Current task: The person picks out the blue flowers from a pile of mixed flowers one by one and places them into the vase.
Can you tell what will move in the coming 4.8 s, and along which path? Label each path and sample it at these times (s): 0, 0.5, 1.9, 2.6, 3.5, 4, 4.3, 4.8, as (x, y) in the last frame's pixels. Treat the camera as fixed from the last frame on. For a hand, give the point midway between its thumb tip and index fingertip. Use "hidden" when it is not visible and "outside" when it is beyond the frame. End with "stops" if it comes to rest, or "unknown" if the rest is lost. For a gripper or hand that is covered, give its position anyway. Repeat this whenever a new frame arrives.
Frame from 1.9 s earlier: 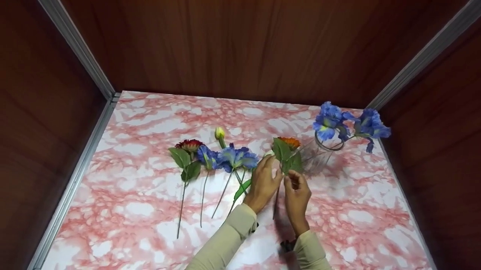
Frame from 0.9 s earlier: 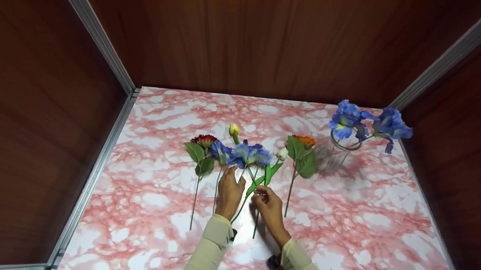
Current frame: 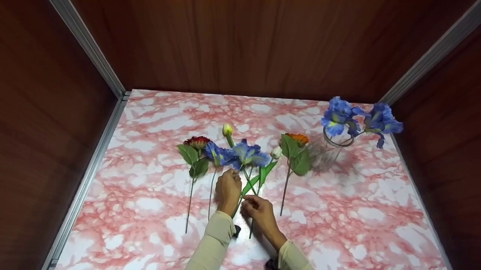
blue iris flower: (245, 158) (247, 147) (245, 153) (252, 158) (269, 162) (262, 154) stops
left hand: (242, 173) (249, 165) (264, 170) (274, 176) (289, 181) (283, 169) (283, 164) (284, 156)
right hand: (247, 198) (244, 200) (274, 194) (289, 197) (303, 207) (309, 192) (311, 184) (322, 165)

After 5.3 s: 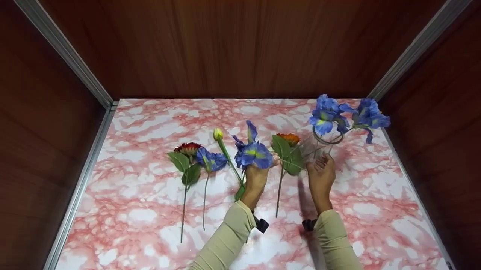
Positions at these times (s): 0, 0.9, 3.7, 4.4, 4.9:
blue iris flower: (254, 154) (256, 151) (290, 136) (296, 120) (300, 107)
left hand: (279, 155) (278, 152) (286, 133) unknown
right hand: (320, 155) (326, 143) stops

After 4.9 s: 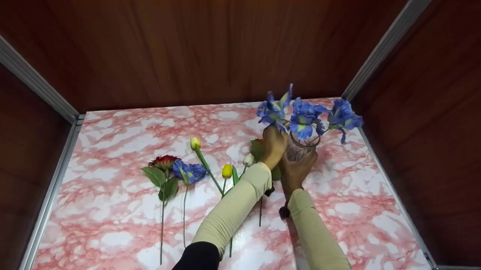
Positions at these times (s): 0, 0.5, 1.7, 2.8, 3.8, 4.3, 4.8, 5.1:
blue iris flower: (276, 113) (289, 126) (294, 140) stops
left hand: (288, 129) (290, 130) (258, 150) (254, 156) (253, 168) (243, 178) (224, 191) (204, 197)
right hand: (302, 144) (301, 145) (300, 145) (302, 161) (277, 179) (266, 187) (259, 193) (254, 197)

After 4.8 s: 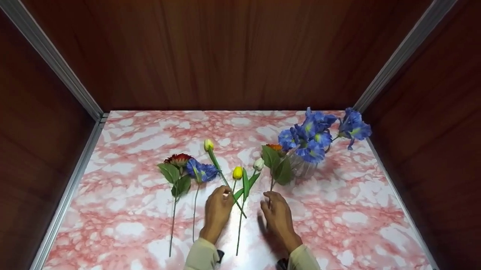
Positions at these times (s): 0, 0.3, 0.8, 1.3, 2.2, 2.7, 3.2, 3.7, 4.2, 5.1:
blue iris flower: (201, 173) (201, 173) (201, 173) (200, 175) (215, 168) (221, 164) (225, 165) (252, 163) (298, 164) (385, 171)
left hand: (235, 190) (215, 195) (203, 199) (197, 204) (221, 201) (237, 198) (247, 184) (269, 184) (279, 183) (279, 176)
right hand: (267, 195) (263, 198) (257, 202) (245, 209) (236, 211) (240, 212) (258, 203) (269, 196) (289, 192) (342, 184)

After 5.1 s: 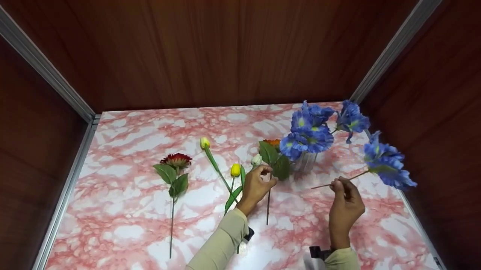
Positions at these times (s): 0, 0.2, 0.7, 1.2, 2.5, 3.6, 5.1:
blue iris flower: (385, 164) (391, 163) (395, 155) (400, 151) (418, 149) (388, 134) hidden
left hand: (278, 172) (279, 169) (285, 165) (287, 162) (294, 158) stops
right hand: (341, 178) (345, 173) (349, 164) (352, 155) (361, 139) (343, 137) unknown

